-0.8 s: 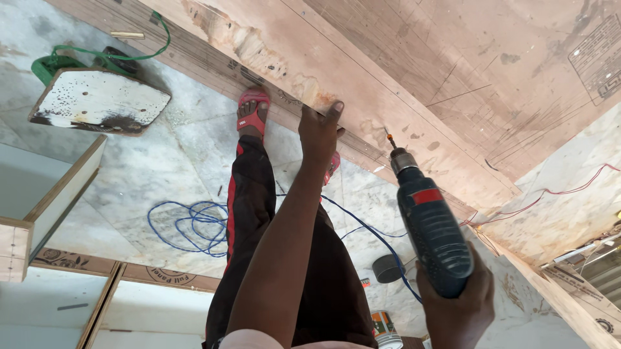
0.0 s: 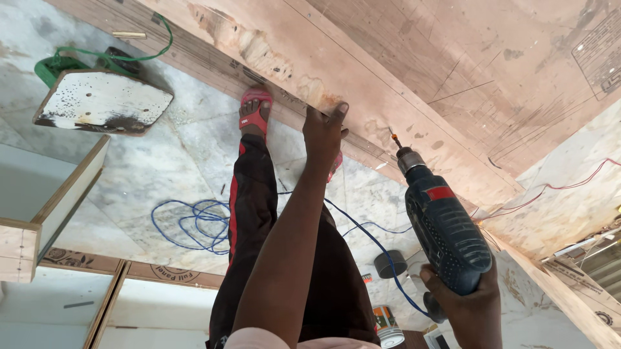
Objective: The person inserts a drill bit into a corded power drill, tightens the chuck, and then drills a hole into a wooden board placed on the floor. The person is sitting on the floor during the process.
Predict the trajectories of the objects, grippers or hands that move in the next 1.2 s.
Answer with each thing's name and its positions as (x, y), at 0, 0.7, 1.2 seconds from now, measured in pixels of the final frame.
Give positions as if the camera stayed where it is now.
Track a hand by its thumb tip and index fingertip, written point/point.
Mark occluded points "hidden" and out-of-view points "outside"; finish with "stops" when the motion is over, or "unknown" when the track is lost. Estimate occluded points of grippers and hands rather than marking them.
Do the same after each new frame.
blue corded power drill: (444, 225) (448, 224) (457, 232)
right hand: (424, 272)/(455, 247) (426, 275)/(455, 252) (443, 283)/(468, 251)

